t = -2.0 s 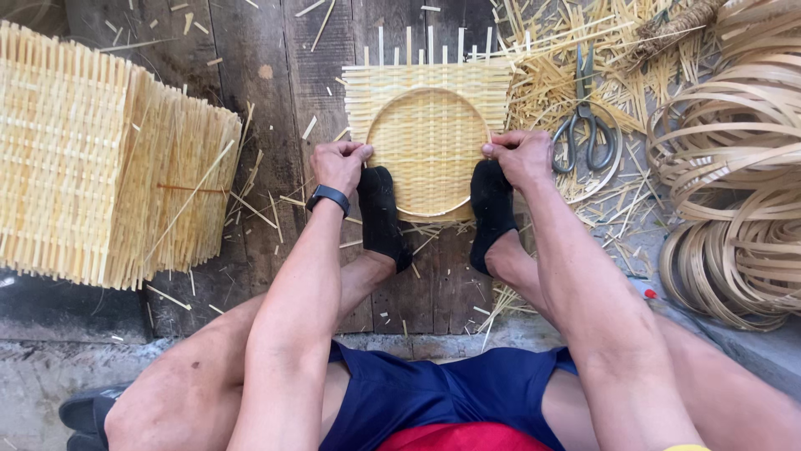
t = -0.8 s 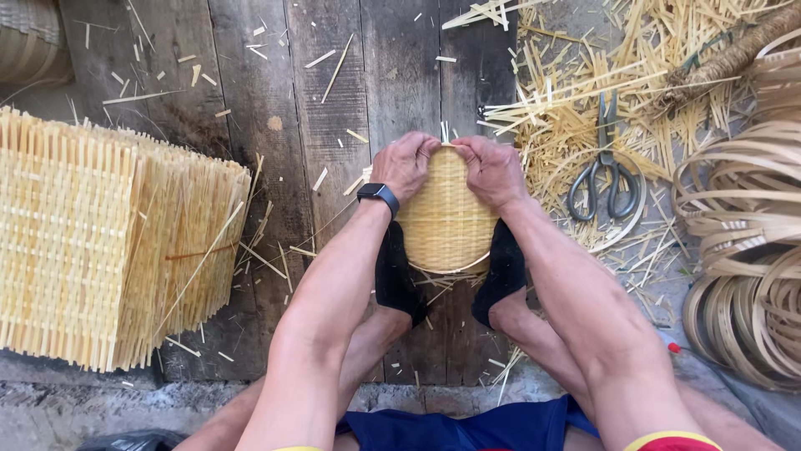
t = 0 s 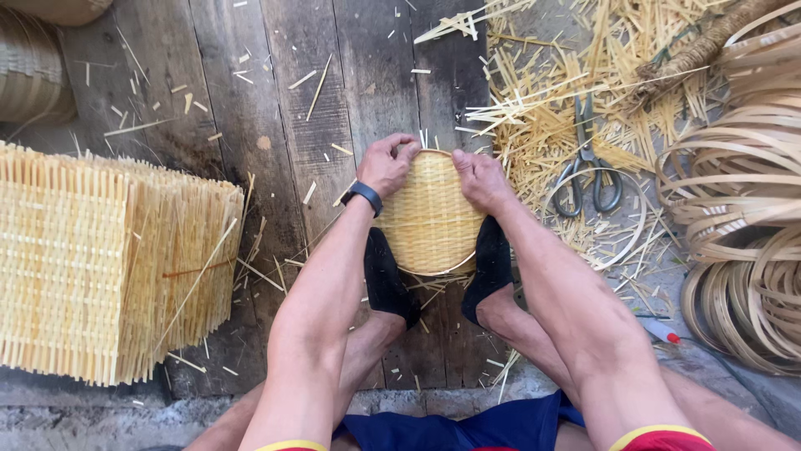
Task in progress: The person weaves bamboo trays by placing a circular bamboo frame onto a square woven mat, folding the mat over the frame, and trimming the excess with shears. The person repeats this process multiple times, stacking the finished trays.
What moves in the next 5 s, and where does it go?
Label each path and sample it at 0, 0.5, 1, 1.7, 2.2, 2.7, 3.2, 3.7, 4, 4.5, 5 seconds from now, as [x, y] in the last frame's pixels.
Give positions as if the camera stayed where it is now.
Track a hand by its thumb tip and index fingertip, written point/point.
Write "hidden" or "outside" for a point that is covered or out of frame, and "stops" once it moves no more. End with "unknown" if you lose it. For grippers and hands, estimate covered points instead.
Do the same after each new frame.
woven bamboo mat shaped into a round tray: [431, 213] [430, 217] [438, 225] [430, 221] [431, 205] [419, 227] [425, 200] [435, 205] [431, 203] [442, 213] [444, 214]
round wooden mold with handle: hidden hidden hidden hidden hidden [419, 227] [429, 198] [439, 205] [432, 203] [445, 211] [446, 211]
metal shears: [586, 157] [586, 157] [586, 157] [586, 157] [586, 157] [586, 157] [586, 157] [597, 188] [579, 241] [564, 197] [547, 232]
thin pale bamboo hoop: [595, 218] [595, 218] [595, 218] [595, 218] [595, 218] [586, 239] outside outside hidden hidden hidden
left hand: [415, 146]/[413, 146] [431, 150]/[419, 156] [399, 150]/[385, 140] [376, 173]/[371, 188] [422, 193]/[414, 167] [412, 282]/[404, 262] [450, 220]/[429, 166] [439, 233]/[445, 179] [458, 215]/[390, 181] [453, 243]/[431, 174] [464, 236]/[426, 174]
right hand: [456, 152]/[465, 172] [459, 146]/[459, 174] [405, 150]/[415, 153] [389, 160]/[408, 155] [623, 260]/[637, 242] [599, 313]/[596, 309] [669, 218]/[681, 210] [599, 230]/[601, 222] [603, 253]/[606, 246] [543, 226]/[549, 228] [525, 246]/[546, 248]

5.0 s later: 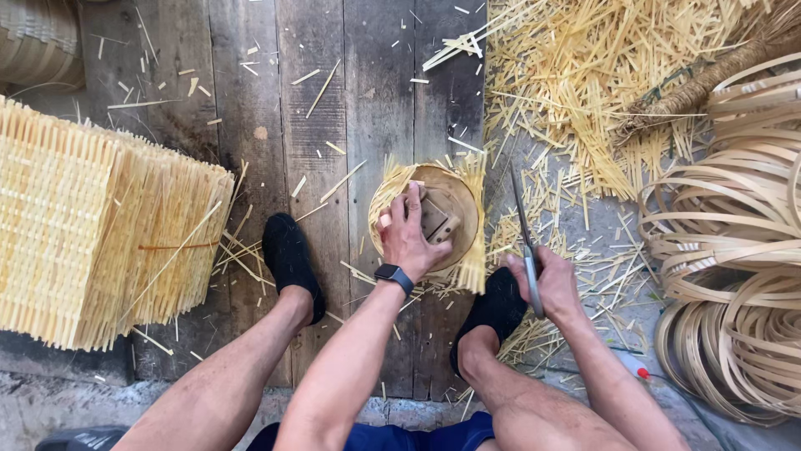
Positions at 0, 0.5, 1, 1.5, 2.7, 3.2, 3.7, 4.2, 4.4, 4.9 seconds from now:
metal shears: [527, 251] [516, 221] [502, 204] [497, 201] [493, 196] [497, 200] [502, 199] stops
left hand: [446, 246]/[414, 181] [458, 246]/[417, 184] [447, 258]/[436, 184] [438, 260]/[450, 191] [425, 264]/[445, 199] [447, 249]/[410, 187] [434, 257]/[438, 189] [453, 250]/[410, 189] [444, 259]/[423, 191] [414, 264]/[450, 201]
right hand: [505, 262]/[525, 267] [526, 231]/[542, 230] [522, 219]/[546, 212] [529, 212]/[540, 207] [525, 202]/[530, 195] [521, 205]/[532, 198] [517, 204]/[533, 197] [518, 199]/[538, 193] [526, 200]/[540, 195] [515, 205]/[535, 193]

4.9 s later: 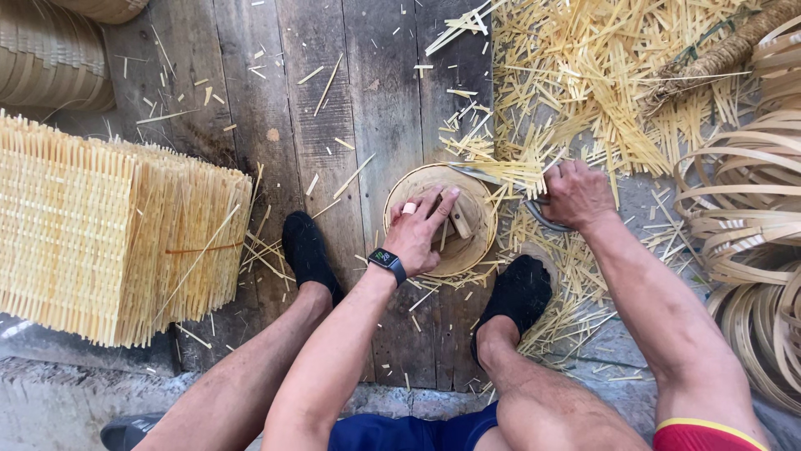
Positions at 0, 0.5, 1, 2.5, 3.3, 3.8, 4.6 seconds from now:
woven bamboo mat shaped into a round tray: [439, 220] [439, 224] [453, 228] [446, 227] [431, 209] [468, 192] [434, 195]
round wooden mold with handle: [441, 220] [439, 224] [450, 232] [445, 225] [439, 208] [481, 202] [508, 223]
metal shears: [516, 183] [569, 140] [586, 146] stops
left hand: [426, 257]/[457, 190] [441, 222]/[444, 177] [467, 183]/[460, 172] [417, 251]/[420, 249] [399, 233]/[391, 208] [459, 193]/[453, 175] [387, 156]/[392, 163]
right hand: [530, 191]/[550, 176] [559, 180]/[585, 169] [490, 210]/[498, 205] [487, 245]/[486, 244] [469, 238]/[508, 202] [470, 216]/[469, 191] [539, 228]/[512, 198]

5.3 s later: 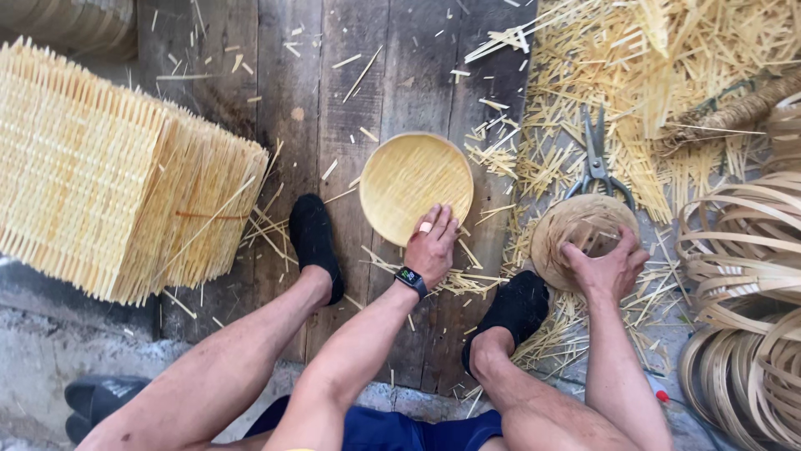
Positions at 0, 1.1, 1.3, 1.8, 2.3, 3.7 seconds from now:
woven bamboo mat shaped into a round tray: [416, 189] [338, 25] stops
round wooden mold with handle: [584, 243] [578, 225] [496, 214] [467, 214] [456, 208] hidden
square woven bamboo mat: [73, 169] [73, 169] [73, 169] [70, 184] [60, 132] [455, 212]
left hand: [454, 236]/[456, 217] [413, 139]/[407, 120] [443, 192]/[447, 185] [209, 183]/[134, 146] [162, 176]/[144, 158] [393, 197]/[386, 193]
right hand: [566, 250]/[625, 228] [600, 241]/[607, 224] [563, 224]/[538, 211] [518, 241]/[510, 246] [510, 248]/[500, 250] [508, 223]/[511, 214]

